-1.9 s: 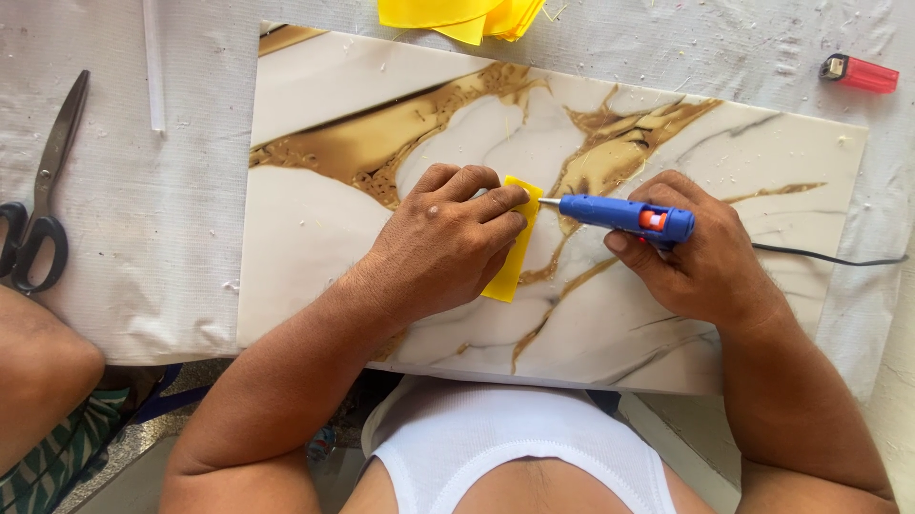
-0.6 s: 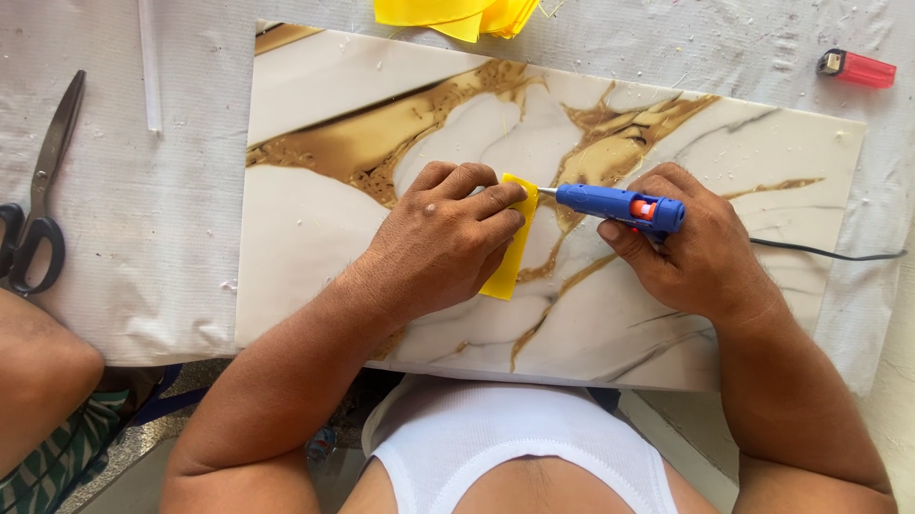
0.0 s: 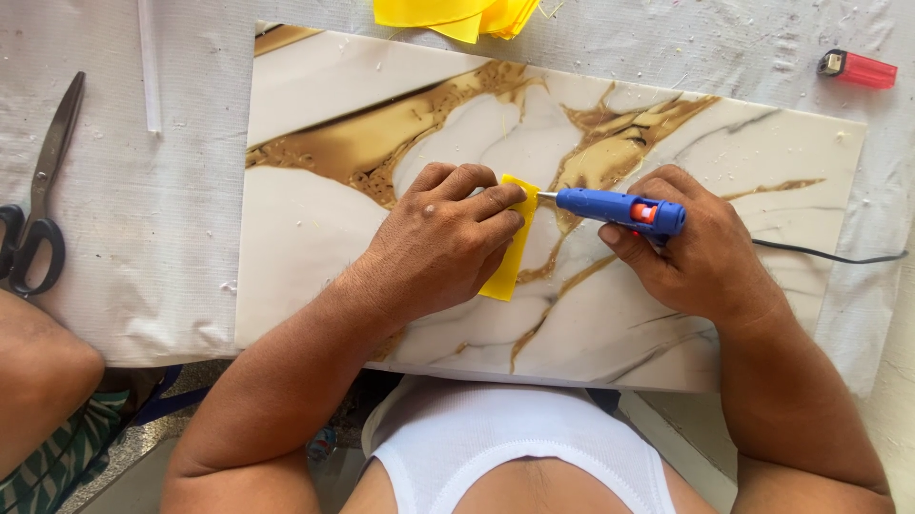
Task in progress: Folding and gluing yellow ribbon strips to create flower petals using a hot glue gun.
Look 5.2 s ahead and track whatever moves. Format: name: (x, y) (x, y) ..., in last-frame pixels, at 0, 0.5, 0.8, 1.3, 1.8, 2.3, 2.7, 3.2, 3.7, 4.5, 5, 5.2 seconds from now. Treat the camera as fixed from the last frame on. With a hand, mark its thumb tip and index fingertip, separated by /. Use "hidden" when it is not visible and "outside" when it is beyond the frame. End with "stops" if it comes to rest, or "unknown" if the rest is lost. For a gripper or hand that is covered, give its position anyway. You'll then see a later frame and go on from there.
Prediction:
yellow ribbon strip: (512, 243) (514, 245) (513, 244) (510, 241) (513, 246) (517, 248) (517, 248) (517, 248) (518, 251) (518, 256) stops
left hand: (502, 230)/(506, 225) (505, 229)/(504, 227) (506, 226)/(509, 220) (507, 198)/(508, 183) (507, 203)/(524, 201) (506, 214)/(519, 216) (501, 214)/(517, 217) (502, 219)/(513, 220) (500, 219)/(509, 232) (503, 223)/(513, 230) (504, 232)/(510, 239) (501, 234)/(510, 240)

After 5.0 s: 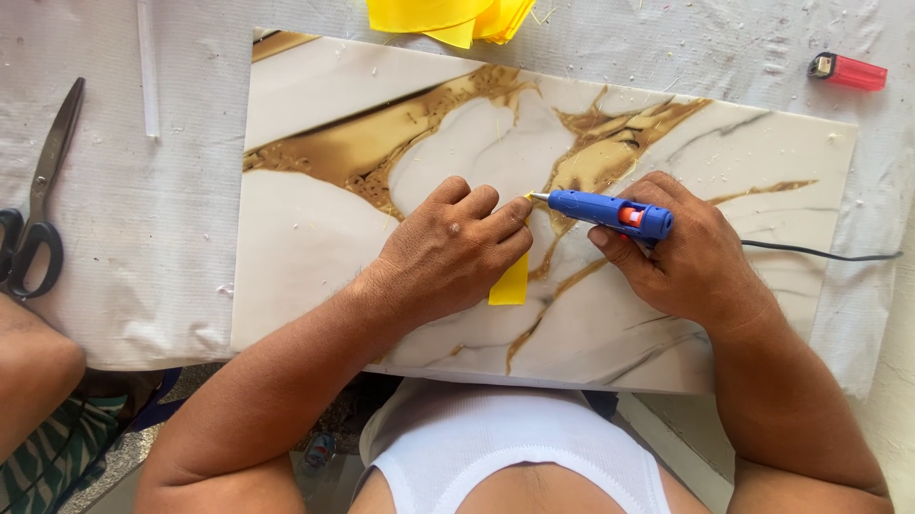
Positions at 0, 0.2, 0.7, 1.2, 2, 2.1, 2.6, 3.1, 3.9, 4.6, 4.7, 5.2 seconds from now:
blue hot glue gun: (612, 213) (612, 213) (710, 131) (696, 138) stops
left hand: (500, 234)/(505, 241) (497, 236)/(506, 242) (477, 238)/(500, 241) (478, 239)/(500, 242) (502, 241)/(521, 234) (503, 240)/(521, 232) (521, 206)/(520, 169) (532, 189)/(495, 82) (536, 184)/(520, 82) (537, 180)/(523, 85) (538, 176)/(519, 83) (552, 186)/(524, 95)
right hand: (598, 229)/(619, 216) (601, 230)/(618, 216) (704, 173)/(739, 93) (694, 191)/(698, 138) (542, 254)/(534, 221) (539, 256)/(535, 224) (529, 262)/(525, 220) (527, 262)/(531, 222) (529, 264)/(531, 222) (564, 268)/(559, 238) (573, 256)/(569, 236) (545, 301)/(534, 262)

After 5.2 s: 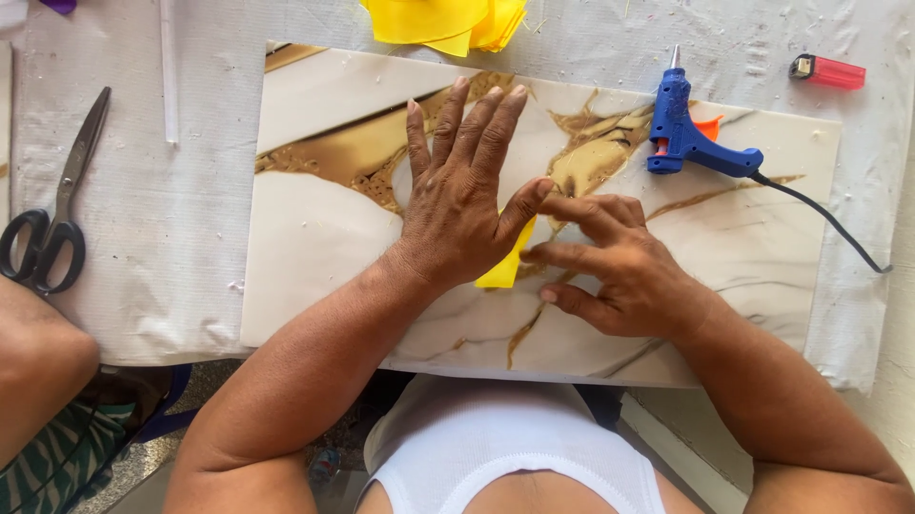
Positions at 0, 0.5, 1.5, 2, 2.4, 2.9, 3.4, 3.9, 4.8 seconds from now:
blue hot glue gun: (682, 136) (682, 136) (682, 136) (682, 136) (682, 136) (682, 136) (679, 132) (722, 134) (616, 267)
yellow ribbon strip: (513, 248) (516, 248) (531, 257) (535, 255) (544, 270) (533, 271) (517, 251) (506, 234) (507, 232)
left hand: (546, 181)/(518, 95) (547, 183)/(525, 102) (538, 199)/(539, 128) (549, 220)/(562, 153) (554, 240)/(576, 188) (542, 256)/(547, 253) (507, 232)/(519, 225) (489, 224)/(510, 196) (508, 262)/(502, 260)
right hand: (542, 291)/(531, 254) (567, 270)/(582, 250) (561, 241)/(595, 221) (576, 226)/(607, 207) (574, 226)/(608, 205) (595, 201)/(609, 195) (677, 183)/(703, 110) (709, 168)/(728, 130) (609, 290)/(618, 274)

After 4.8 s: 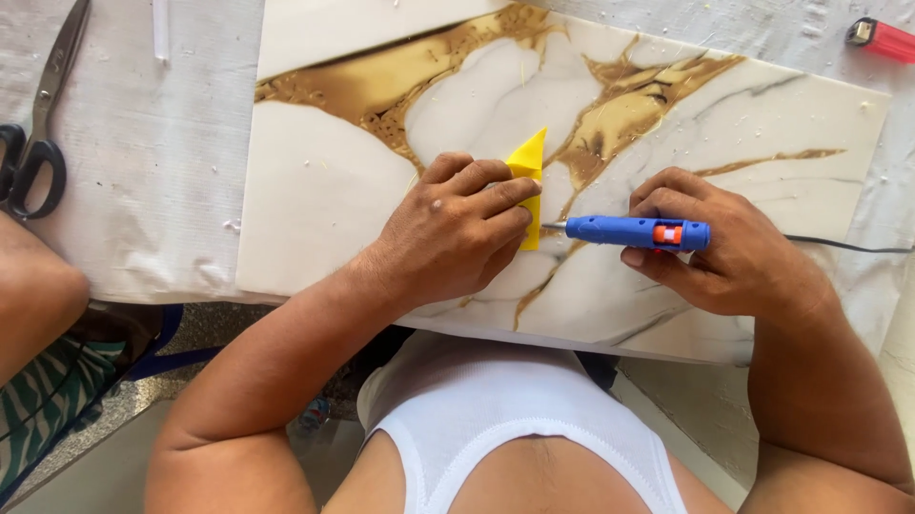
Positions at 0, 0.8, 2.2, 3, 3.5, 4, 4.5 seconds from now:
blue hot glue gun: (639, 233) (621, 217) (622, 234) (620, 221) (619, 216) (620, 225) (621, 229)
yellow ribbon strip: (529, 186) (520, 168) stops
left hand: (527, 219)/(521, 217) (518, 201)/(506, 210) (526, 205)/(506, 210) stops
right hand: (629, 257)/(640, 241) (611, 242)/(624, 221) (613, 256)/(635, 241) (610, 243)/(625, 226) (608, 240)/(622, 224) (611, 247)/(631, 233) (613, 250)/(634, 236)

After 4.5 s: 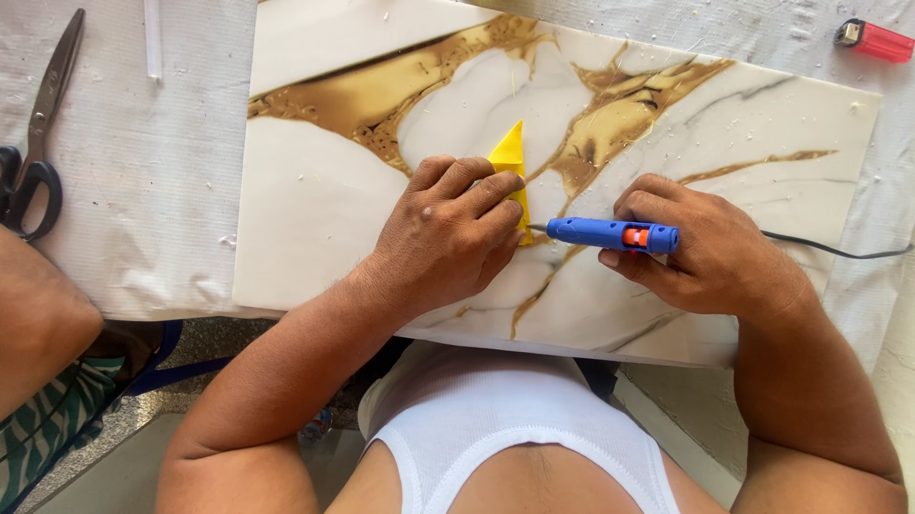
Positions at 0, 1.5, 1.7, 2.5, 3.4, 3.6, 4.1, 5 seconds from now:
right hand: (608, 255)/(629, 241) (609, 266)/(617, 245) (608, 268)/(616, 247) (606, 254)/(628, 237) (601, 244)/(615, 222) (603, 249)/(616, 229) (604, 262)/(625, 245) (611, 254)/(623, 233)

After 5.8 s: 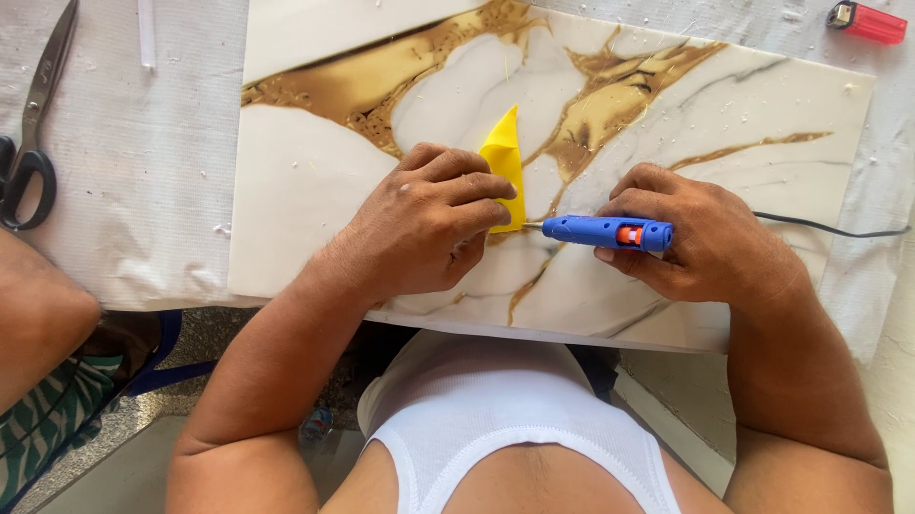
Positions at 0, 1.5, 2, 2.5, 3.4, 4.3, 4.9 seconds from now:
blue hot glue gun: (610, 231) (609, 231) (609, 233) (635, 214) (644, 148) stops
left hand: (486, 218)/(507, 217) (482, 208)/(510, 209) (518, 197)/(502, 205) (511, 192)/(495, 205) (511, 193)/(493, 204) (500, 192)/(512, 181) (502, 181)/(503, 188)
right hand: (605, 254)/(596, 230) (607, 252)/(600, 231) (604, 250)/(609, 234) (623, 234)/(620, 206) (541, 257)/(529, 216) (533, 256)/(525, 215) (539, 248)/(520, 214)

